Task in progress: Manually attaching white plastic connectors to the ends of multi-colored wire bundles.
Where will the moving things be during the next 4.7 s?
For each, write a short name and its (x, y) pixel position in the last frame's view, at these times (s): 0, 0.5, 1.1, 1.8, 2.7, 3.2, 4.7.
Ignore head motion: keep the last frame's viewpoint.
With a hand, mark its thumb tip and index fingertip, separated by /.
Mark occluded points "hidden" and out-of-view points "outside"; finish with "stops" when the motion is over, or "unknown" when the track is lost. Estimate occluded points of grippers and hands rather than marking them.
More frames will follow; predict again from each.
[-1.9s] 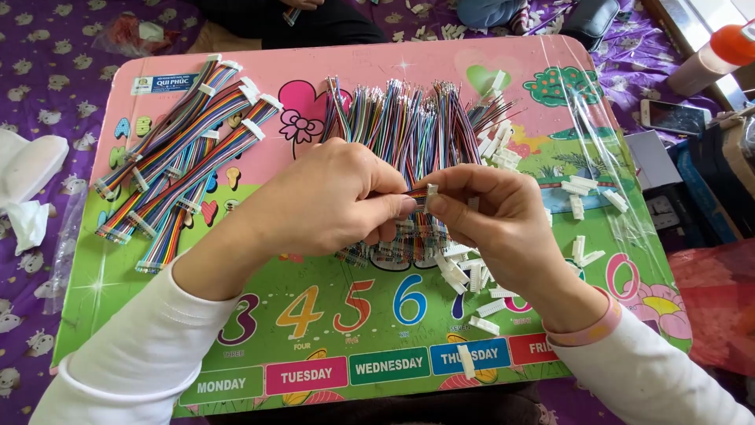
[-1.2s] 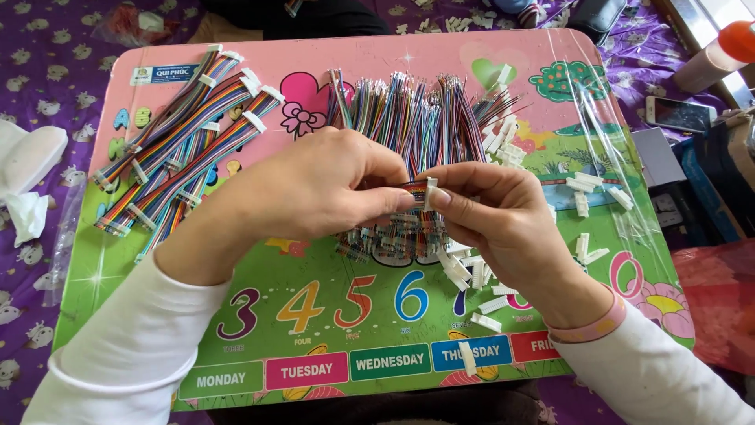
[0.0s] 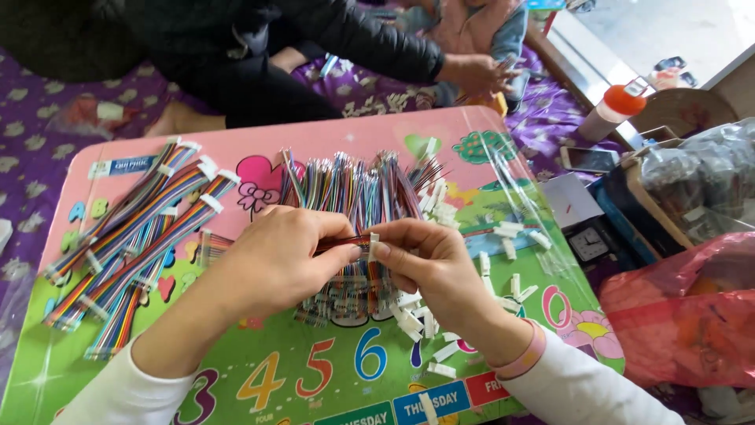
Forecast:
multi-colored wire bundle: (336, 244) (243, 259) (231, 263) (250, 226) (85, 249) (187, 279) (187, 279)
white plastic connector: (374, 246) (380, 241) (377, 248) (395, 221) (259, 199) (246, 231) (246, 231)
left hand: (352, 254)/(343, 257) (365, 244)/(358, 251) (358, 238)/(353, 250) (368, 230)/(365, 227) (256, 203)/(241, 194) (417, 310)/(407, 254) (293, 171)/(321, 151)
right hand: (379, 252)/(369, 239) (388, 243)/(378, 231) (387, 250)/(377, 239) (407, 223)/(395, 208) (401, 223)/(419, 237) (426, 248)/(458, 250) (358, 305)/(360, 316)

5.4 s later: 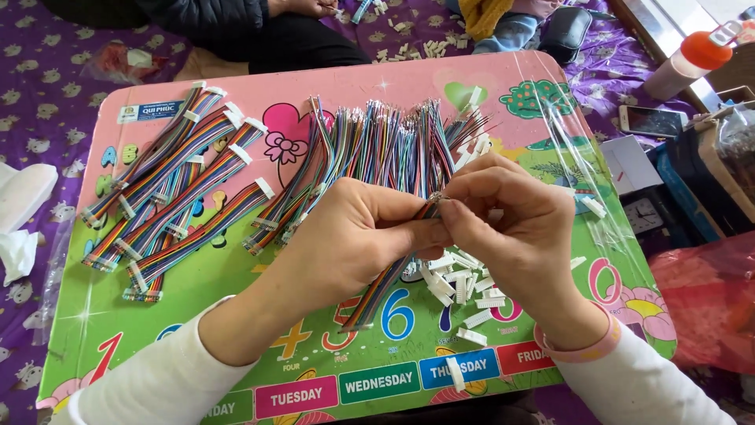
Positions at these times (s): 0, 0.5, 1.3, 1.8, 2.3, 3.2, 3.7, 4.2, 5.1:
multi-colored wire bundle: (387, 277) (394, 275) (402, 278) (396, 274) (405, 281) (345, 312) (409, 206) (319, 257) (310, 262)
white plastic connector: hidden hidden hidden hidden hidden hidden (445, 211) (411, 225) (416, 226)
left hand: (438, 235)/(455, 232) (438, 236)/(455, 236) (436, 233)/(458, 232) (436, 228)/(450, 237) (434, 239)/(447, 243) (438, 223)/(449, 227) (404, 225)/(413, 239) (393, 243)/(398, 252) (384, 250)/(387, 263)
right hand: (447, 213)/(447, 208) (448, 210)/(441, 202) (456, 199)/(428, 196) (444, 204)/(430, 192) (446, 202)/(429, 215) (448, 188)/(438, 190) (471, 184)/(424, 145) (410, 251)/(383, 185) (430, 224)/(412, 214)

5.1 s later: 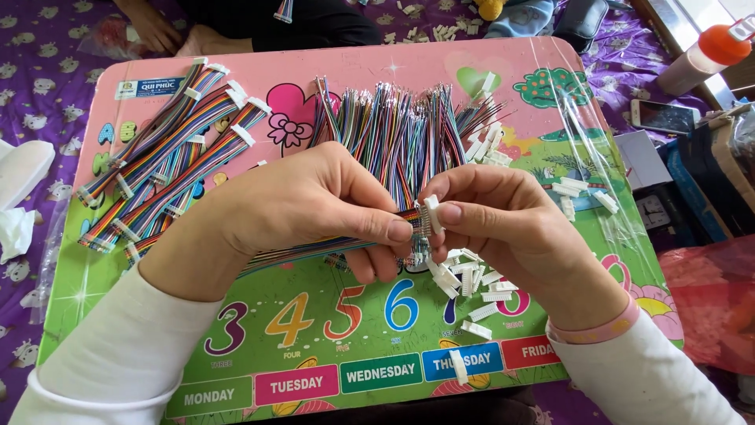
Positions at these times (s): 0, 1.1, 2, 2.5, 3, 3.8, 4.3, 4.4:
multi-colored wire bundle: (321, 248) (319, 247) (321, 247) (320, 246) (318, 245) (333, 248) (402, 201) (401, 204)
white plastic connector: (433, 214) (424, 213) (427, 213) (426, 212) (425, 216) (424, 214) (426, 200) (421, 207)
left hand: (399, 237)/(401, 252) (400, 238)/(396, 253) (400, 239)/(404, 250) (400, 236)/(404, 248) (396, 239)/(398, 251) (399, 239)/(404, 248) (396, 223)/(396, 246) (396, 222)/(395, 243)
right hand: (448, 212)/(429, 201) (441, 215)/(422, 193) (445, 214)/(428, 193) (443, 212)/(424, 189) (441, 224)/(425, 195) (438, 219)/(422, 193) (430, 212)/(429, 188) (425, 217)/(424, 193)

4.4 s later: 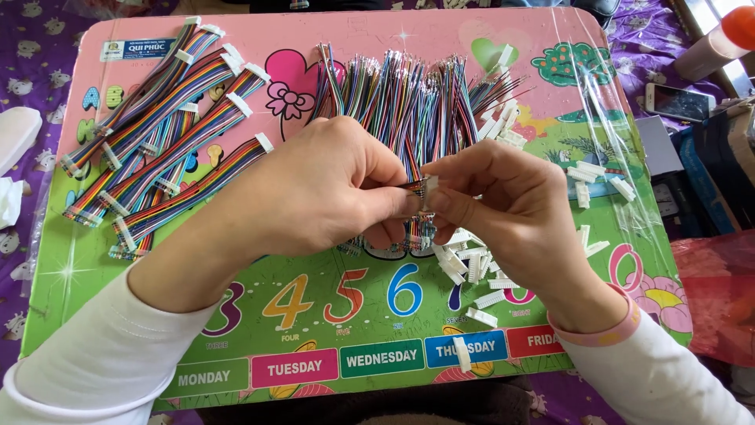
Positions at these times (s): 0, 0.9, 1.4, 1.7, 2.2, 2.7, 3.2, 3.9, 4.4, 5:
multi-colored wire bundle: (410, 188) (364, 213) (347, 231) (392, 205) (352, 203) (351, 216) (429, 169) (420, 175) (414, 182) (273, 161)
white plastic connector: (431, 191) (446, 175) (439, 187) (439, 176) (445, 173) (447, 175) (446, 172) (435, 178) (433, 179) (440, 171)
left hand: (406, 207)/(403, 229) (409, 180)/(398, 197) (407, 184)/(384, 202) (418, 175)/(411, 195) (410, 152)/(431, 136) (410, 168)/(407, 185) (420, 180)/(403, 200) (411, 185)/(375, 218) (395, 187)/(389, 193) (411, 168)/(408, 171)
right hand: (435, 202)/(434, 177) (462, 180)/(448, 150) (454, 189)/(438, 162) (451, 184)/(439, 156) (459, 177)/(450, 151) (460, 179)/(451, 150) (457, 178)/(452, 146) (441, 186)/(437, 160) (439, 185)/(435, 164) (443, 179)/(440, 157)

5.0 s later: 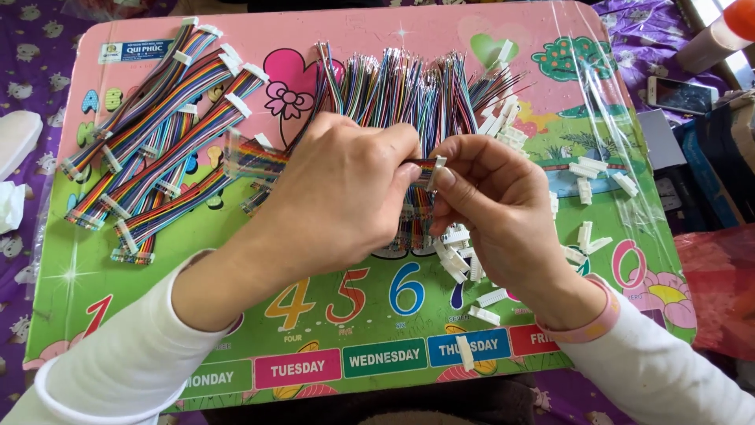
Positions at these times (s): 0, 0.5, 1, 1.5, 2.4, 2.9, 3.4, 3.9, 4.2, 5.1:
multi-colored wire bundle: (271, 163) (274, 162) (278, 182) (265, 187) (248, 189) (237, 190) stops
white plastic connector: (438, 171) (444, 162) (444, 162) (436, 169) (357, 149) (312, 137) stops
multi-colored wire bundle: hidden hidden hidden hidden hidden hidden hidden hidden (533, 89) (501, 94)
handful of white plastic connectors: hidden hidden hidden hidden (527, 242) (519, 246) (578, 221) (595, 176) (602, 151) (534, 199)
left hand: (409, 169)/(405, 171) (405, 170)/(390, 177) (413, 172)/(399, 183) (411, 173)/(400, 181) (291, 127)/(295, 96) (456, 198)/(430, 176) (494, 182)/(491, 174) (478, 193)/(485, 181) (506, 141)/(531, 115) (490, 191)/(511, 172)
right hand: (441, 179)/(437, 157) (454, 167)/(445, 145) (453, 167)/(445, 147) (445, 171)/(436, 154) (511, 290)/(516, 200) (494, 254)/(518, 233) (521, 222)/(535, 190) (610, 146)/(582, 154) (605, 98)/(582, 129) (492, 204)/(484, 219)

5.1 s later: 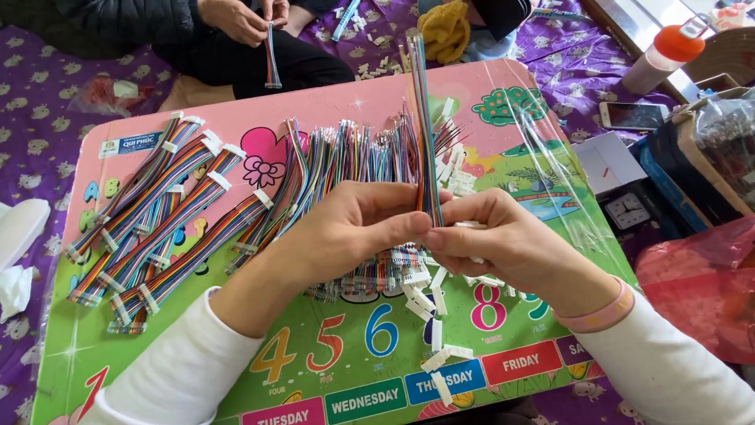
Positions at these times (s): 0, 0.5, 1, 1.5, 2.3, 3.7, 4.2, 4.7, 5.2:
multi-colored wire bundle: (425, 142) (434, 143) (431, 150) (413, 128) (389, 126) (414, 269) (416, 268) (446, 210) (419, 272)
handful of white plastic connectors: (470, 227) (489, 224) (501, 238) (480, 219) (466, 238) (511, 205) (509, 202) stops
left hand: (423, 225)/(448, 205) (380, 155)/(420, 143) (368, 147)/(375, 143) (432, 213)/(456, 191) (412, 177)/(435, 174) (457, 228)/(468, 222) (455, 231)/(469, 224) (454, 230)/(469, 223) (457, 235)/(474, 228)
right hand: (434, 235)/(431, 249) (455, 245)/(436, 247) (476, 271)/(453, 268) (443, 228)/(435, 232) (421, 250)/(411, 244) (469, 208)/(459, 191) (467, 207)/(462, 188) (466, 211)/(456, 192) (468, 204)/(456, 191)

